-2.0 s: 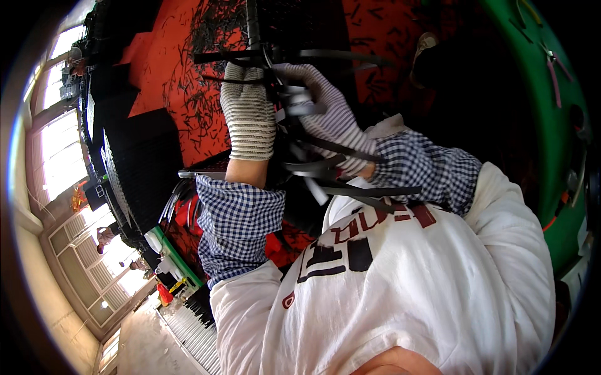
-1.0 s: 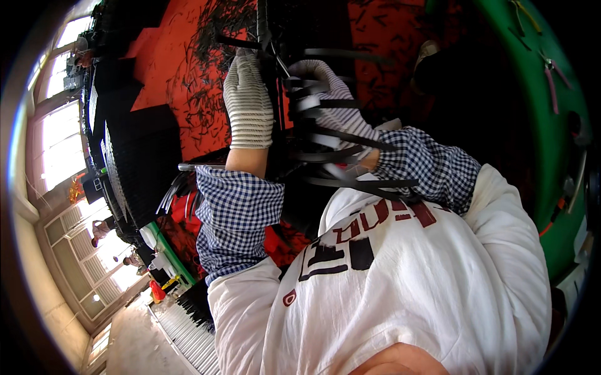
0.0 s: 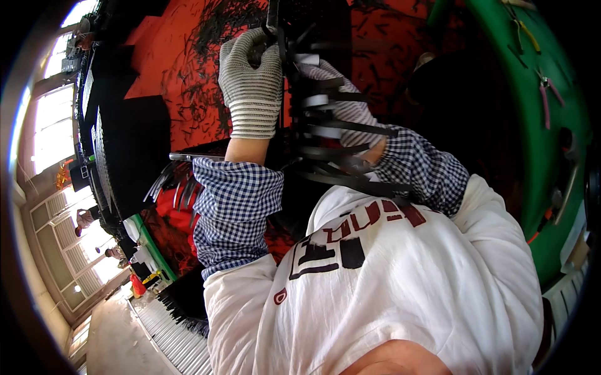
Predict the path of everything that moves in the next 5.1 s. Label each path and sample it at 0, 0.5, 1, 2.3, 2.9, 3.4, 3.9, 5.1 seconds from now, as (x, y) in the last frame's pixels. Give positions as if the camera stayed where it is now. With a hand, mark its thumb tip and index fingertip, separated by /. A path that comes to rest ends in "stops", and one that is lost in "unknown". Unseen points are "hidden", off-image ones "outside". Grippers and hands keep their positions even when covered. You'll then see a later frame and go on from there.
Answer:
black woven rattan frame with loose strips: (299, 89) (305, 84) (331, 58) (318, 60) (322, 61) (331, 89) (333, 106) (326, 121)
curved metal weaving tool: (337, 27) (367, 9) (407, 35) (376, 61) (372, 16) (357, 29) (348, 39) (322, 48)
left hand: (273, 41)/(267, 33) (281, 38)/(271, 52) (308, 60)/(290, 39) (276, 59)/(279, 38) (285, 52)/(279, 57) (301, 63)/(292, 65) (307, 70)/(295, 69) (299, 85)/(285, 78)
right hand: (307, 71)/(298, 64) (375, 15)/(357, 16) (413, 70)/(412, 49) (408, 98)/(402, 72) (408, 51)/(404, 38) (390, 56)/(389, 38) (387, 41)/(376, 28) (355, 38)/(346, 28)

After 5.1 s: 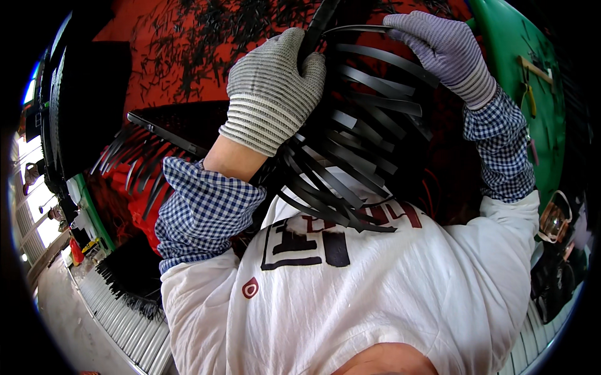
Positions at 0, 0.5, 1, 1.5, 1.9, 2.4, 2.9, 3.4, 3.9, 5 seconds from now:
black woven rattan frame with loose strips: (329, 98) (330, 99) (330, 96) (339, 90) (335, 85) (334, 88) (323, 90) (318, 80) (312, 75) (325, 68)
curved metal weaving tool: (359, 28) (356, 22) (338, 15) (346, 6) (341, 7) outside (400, 31) (385, 10) (296, 9) hidden
left hand: (316, 54)/(300, 41) (317, 53)/(305, 41) (310, 44)/(306, 29) (306, 39)/(305, 24) (308, 48)/(306, 31) (313, 42)/(305, 21) (310, 26)/(307, 20) (291, 14)/(293, 4) (287, 17)/(294, 10) (290, 13)/(304, 5)
right hand: (397, 35)/(391, 22) (404, 21)/(394, 13) outside outside outside (367, 13)/(365, 5) (395, 57)/(384, 39) (379, 27)/(369, 27) (336, 24)/outside outside

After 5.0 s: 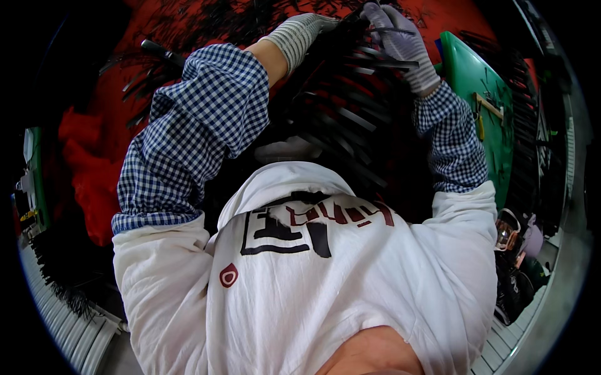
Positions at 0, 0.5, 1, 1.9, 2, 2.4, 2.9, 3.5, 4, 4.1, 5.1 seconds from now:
black woven rattan frame with loose strips: (324, 75) (320, 82) (338, 87) (353, 77) (347, 80) (330, 81) (347, 75) (341, 65) (332, 71) (327, 74) (317, 78)
curved metal weaving tool: hidden (349, 35) (363, 37) (383, 34) (385, 34) (393, 34) (344, 53) (397, 30) (349, 56) (353, 59) (377, 34)
left hand: (313, 24)/(323, 22) (309, 25)/(319, 20) (321, 46)/(328, 32) (339, 31)/(336, 27) (331, 26)/(332, 27) (335, 18)/(335, 12) (353, 33)/(357, 30) (347, 24)/(347, 5) (361, 30)/(344, 13) (357, 34)/(339, 19) (340, 47)/(326, 11)
right hand: (367, 16)/(360, 17) (374, 63)/(366, 47) (387, 46)/(389, 55) outside outside (401, 51)/(388, 49) (358, 80)/(356, 66) (401, 47)/(390, 40) (365, 73)/(353, 55) (369, 75)/(358, 56) (386, 54)/(380, 49)

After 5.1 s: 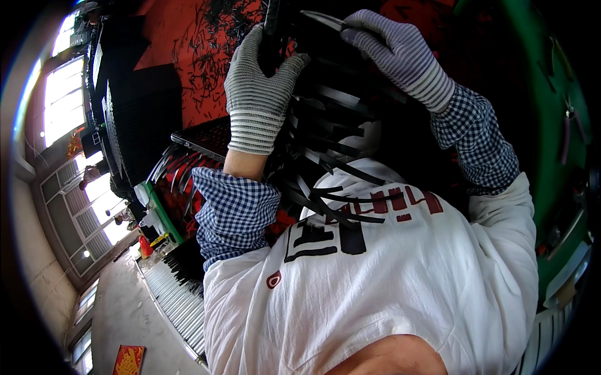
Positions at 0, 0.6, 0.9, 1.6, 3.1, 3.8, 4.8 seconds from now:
black woven rattan frame with loose strips: (300, 103) (301, 102) (296, 105) (297, 107) (303, 106) (305, 110) (280, 107)
curved metal weaving tool: (325, 19) (312, 27) (305, 23) (303, 34) (299, 30) (303, 50) (284, 58)
left hand: (303, 58)/(266, 31) (303, 53)/(270, 29) (290, 56)/(264, 34) (280, 57)/(261, 31) (284, 60)/(266, 37) (282, 61)/(269, 30) (246, 58)/(252, 42)
right hand: (349, 37)/(345, 29) (337, 37)/(336, 23) (333, 23)/(343, 14) (331, 35)/(341, 23) (319, 29)/(318, 20) (330, 59)/(323, 33) (309, 72)/(305, 47)

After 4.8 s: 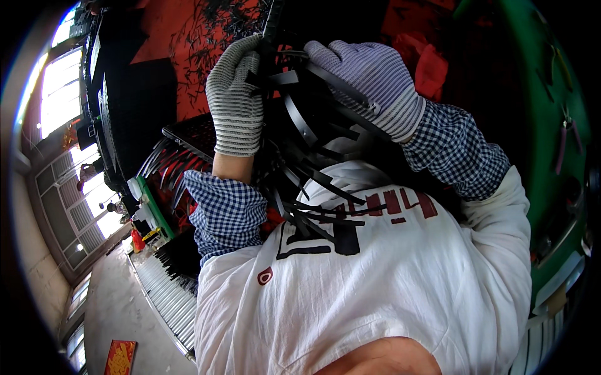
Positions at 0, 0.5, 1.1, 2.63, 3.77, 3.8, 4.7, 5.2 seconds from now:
black woven rattan frame with loose strips: (286, 103) (299, 102) (338, 122) (336, 106) (344, 108) (344, 109) (354, 151) (335, 108)
curved metal weaving tool: (294, 53) (315, 49) (333, 38) hidden (390, 77) (389, 77) hidden hidden
left hand: (254, 52)/(261, 36) (268, 47)/(276, 31) (312, 60)/(303, 38) (319, 59)/(307, 35) (329, 115)/(327, 93) (329, 116)/(326, 95) (344, 160)/(336, 144) (293, 77)/(280, 65)
right hand: (318, 69)/(315, 44) (335, 59)/(330, 43) (348, 47)/(346, 42) outside (391, 92)/(393, 63) (389, 91)/(390, 65) (388, 156)/(393, 128) (387, 50)/(394, 23)

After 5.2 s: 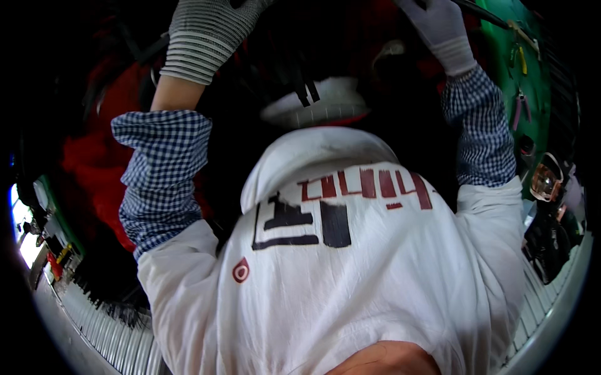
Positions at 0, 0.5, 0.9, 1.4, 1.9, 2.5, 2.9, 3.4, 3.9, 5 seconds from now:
black woven rattan frame with loose strips: (300, 28) outside outside outside outside outside outside outside outside outside

